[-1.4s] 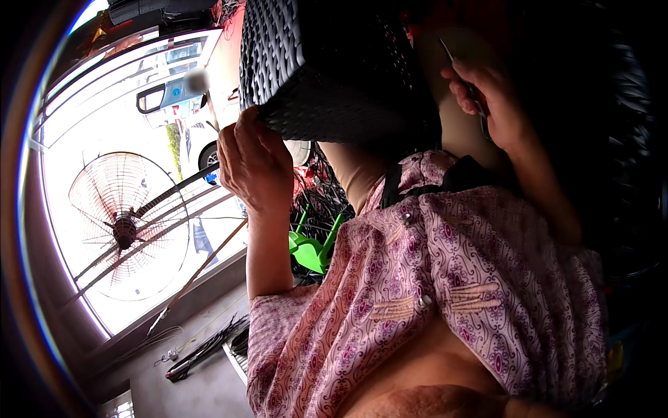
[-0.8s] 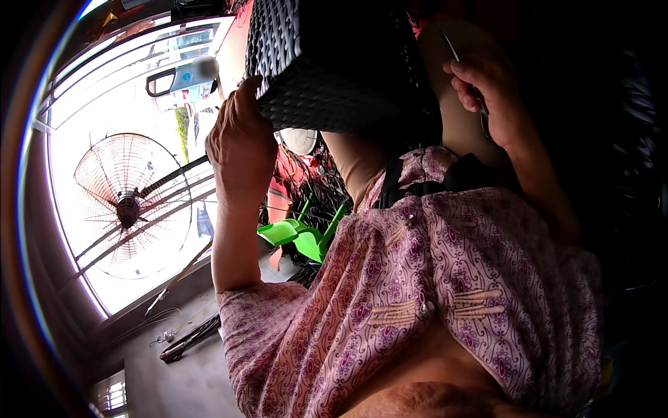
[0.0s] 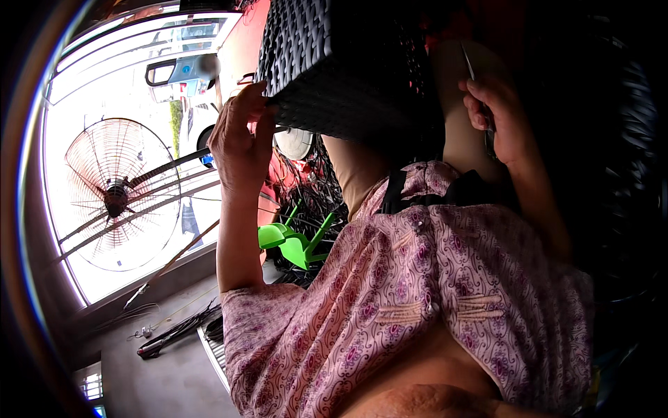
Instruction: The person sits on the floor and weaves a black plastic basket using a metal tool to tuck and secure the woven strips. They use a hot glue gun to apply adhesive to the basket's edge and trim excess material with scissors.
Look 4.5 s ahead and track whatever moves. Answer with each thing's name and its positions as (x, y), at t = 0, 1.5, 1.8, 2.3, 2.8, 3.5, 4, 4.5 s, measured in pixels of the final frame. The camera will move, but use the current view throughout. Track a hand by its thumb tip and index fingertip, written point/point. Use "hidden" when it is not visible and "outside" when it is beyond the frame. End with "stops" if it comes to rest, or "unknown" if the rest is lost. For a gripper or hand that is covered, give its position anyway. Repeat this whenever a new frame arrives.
black woven plastic basket: (339, 68) (362, 66) (378, 50) (403, 29) (389, 37) (384, 53) (379, 57) (354, 35)
flat metal weaving tool: (475, 84) (515, 76) (530, 90) hidden hidden hidden hidden hidden
left hand: (270, 108)/(263, 85) (293, 72)/(271, 67) (335, 47)/(298, 37) (332, 37)/(303, 24) (334, 50)/(297, 32) (344, 55)/(304, 35) (348, 50)/(297, 34) (357, 45)/(294, 50)
right hand: (472, 82)/(461, 88) (513, 82)/(502, 73) (527, 100)/(522, 85) unknown

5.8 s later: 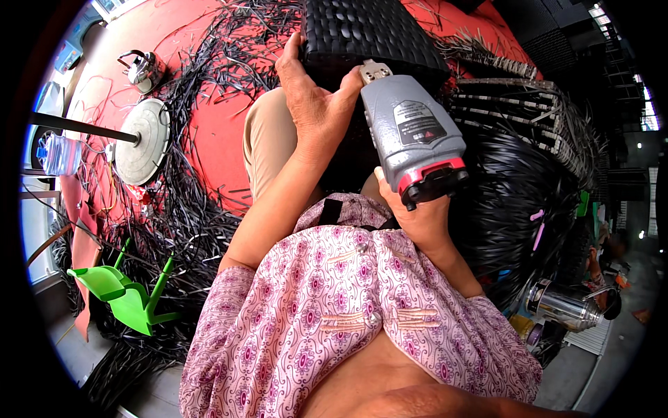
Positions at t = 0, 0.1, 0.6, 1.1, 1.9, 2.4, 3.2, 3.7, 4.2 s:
black woven plastic basket: (363, 47) (365, 47) (366, 82) (368, 91) (374, 88) (359, 68) (342, 97) (350, 80) (400, 112)
gray and red pneumatic staple gun: (411, 136) (413, 136) (464, 145) (549, 225) (544, 226) (544, 234) stops
left hand: (358, 71)/(299, 36) (360, 71)/(300, 35) (358, 69)/(297, 35) (360, 58)/(292, 31) (320, 51)/(291, 30) (295, 33)/(292, 22) (243, 58)/(264, 46) (255, 95)/(271, 78) (358, 173)/(369, 164)
right hand: (380, 170)/(390, 162) (381, 169)/(389, 161) (430, 178)/(446, 161) (542, 226)/(560, 218) (549, 216)/(560, 225) (413, 71)/(402, 60) (362, 45)/(370, 32) (365, 23)/(352, 16) (400, 57)/(382, 55)

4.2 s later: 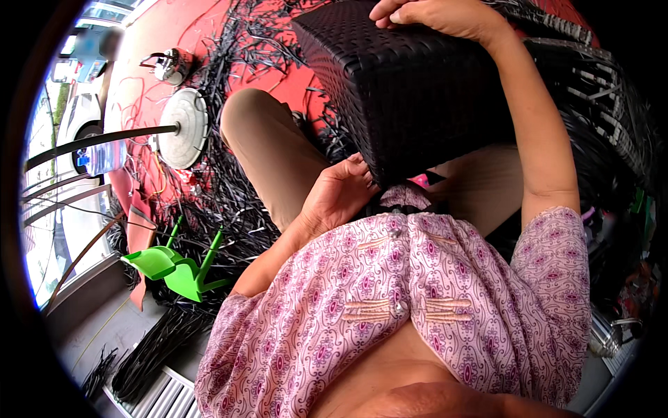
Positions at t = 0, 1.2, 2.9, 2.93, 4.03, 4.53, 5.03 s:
black woven plastic basket: (407, 89) (438, 132) stops
left hand: (363, 163)/(379, 150) (411, 188)/(415, 183) (419, 208)/(431, 173) (419, 207)/(431, 172) (415, 191)/(431, 166) (411, 189)/(428, 171) (419, 199)/(435, 177)
right hand: (396, 21)/(376, 21) (502, 63)/(504, 62) (502, 65)/(503, 66) (501, 64)/(503, 66) (550, 61)/(549, 46) stops

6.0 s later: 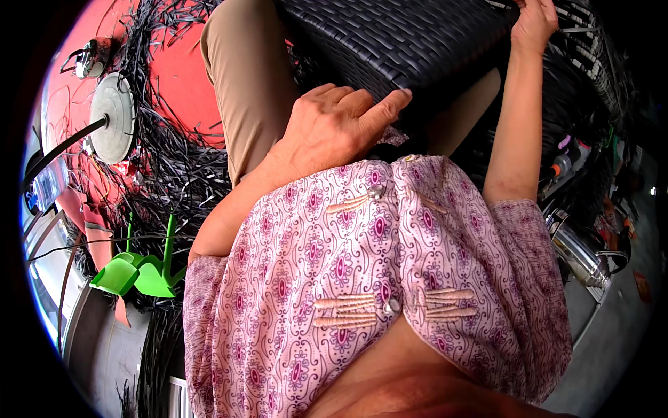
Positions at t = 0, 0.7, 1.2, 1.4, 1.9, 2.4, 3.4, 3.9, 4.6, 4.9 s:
black woven plastic basket: (397, 47) (397, 54) (398, 57) (397, 52) (395, 48) (398, 21) (393, 41) (397, 22) outside outside
left hand: (374, 117)/(406, 90) (372, 122)/(400, 95) (385, 120)/(411, 96) (387, 118)/(408, 89) (389, 117)/(407, 89) (388, 116)/(400, 88) (389, 115)/(405, 92) (381, 92)/(399, 41) unknown

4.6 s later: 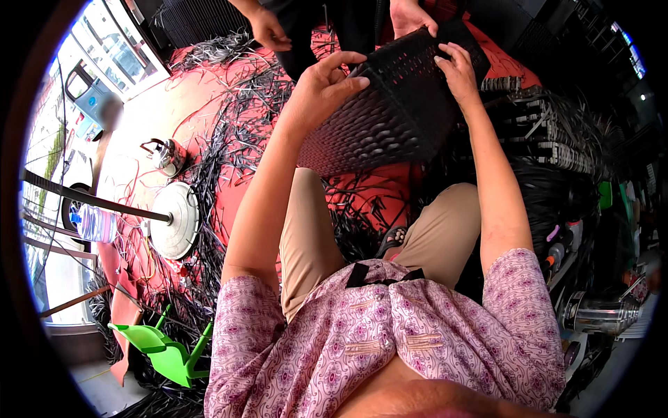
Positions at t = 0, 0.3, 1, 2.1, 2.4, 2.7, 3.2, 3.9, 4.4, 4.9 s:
black woven plastic basket: (386, 110) (385, 96) (368, 100) (371, 103) (349, 77) (337, 80) (339, 89) (330, 75) (329, 79) (333, 80)
left hand: (364, 82)/(363, 66) (357, 53)/(360, 47) (324, 55)/(334, 55) (328, 77)/(340, 73) (296, 58)/(300, 46) (296, 48)/(300, 32) (294, 16)/(297, 14) (314, 151)/(315, 147) (324, 171)/(325, 168) (327, 172)/(328, 168)
right hand: (437, 58)/(441, 46) (431, 67)/(433, 54) (417, 78)/(421, 60) (420, 99)/(426, 80) (387, 71)/(395, 54) (388, 58)/(392, 44) (386, 52)/(389, 40) (372, 45)/(377, 32) stops

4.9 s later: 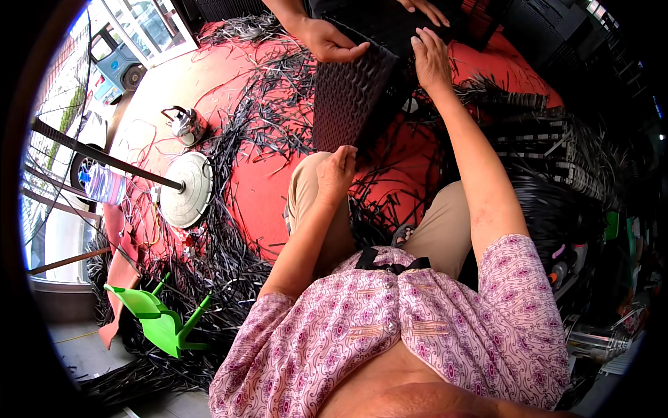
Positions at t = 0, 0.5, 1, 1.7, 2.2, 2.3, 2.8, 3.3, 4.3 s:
black woven plastic basket: (371, 68) (370, 67) (372, 69) (369, 64) (369, 62) (369, 63) (374, 80) (375, 86) (387, 76)
left hand: (352, 155)/(354, 152) (351, 156)/(353, 152) (353, 154)/(355, 151) (352, 155)/(354, 151) (325, 96)/(327, 93) (318, 71)/(319, 68) (362, 91)/(363, 87) (358, 100)/(357, 91) (349, 55)/(340, 47)
right hand: (412, 41)/(417, 30) (413, 43)/(418, 31) (417, 47)/(422, 34) (424, 49)/(427, 37) (420, 48)/(423, 37) (415, 46)/(420, 34) (406, 50)/(410, 34) (408, 42)/(414, 29) (436, 69)/(437, 54)

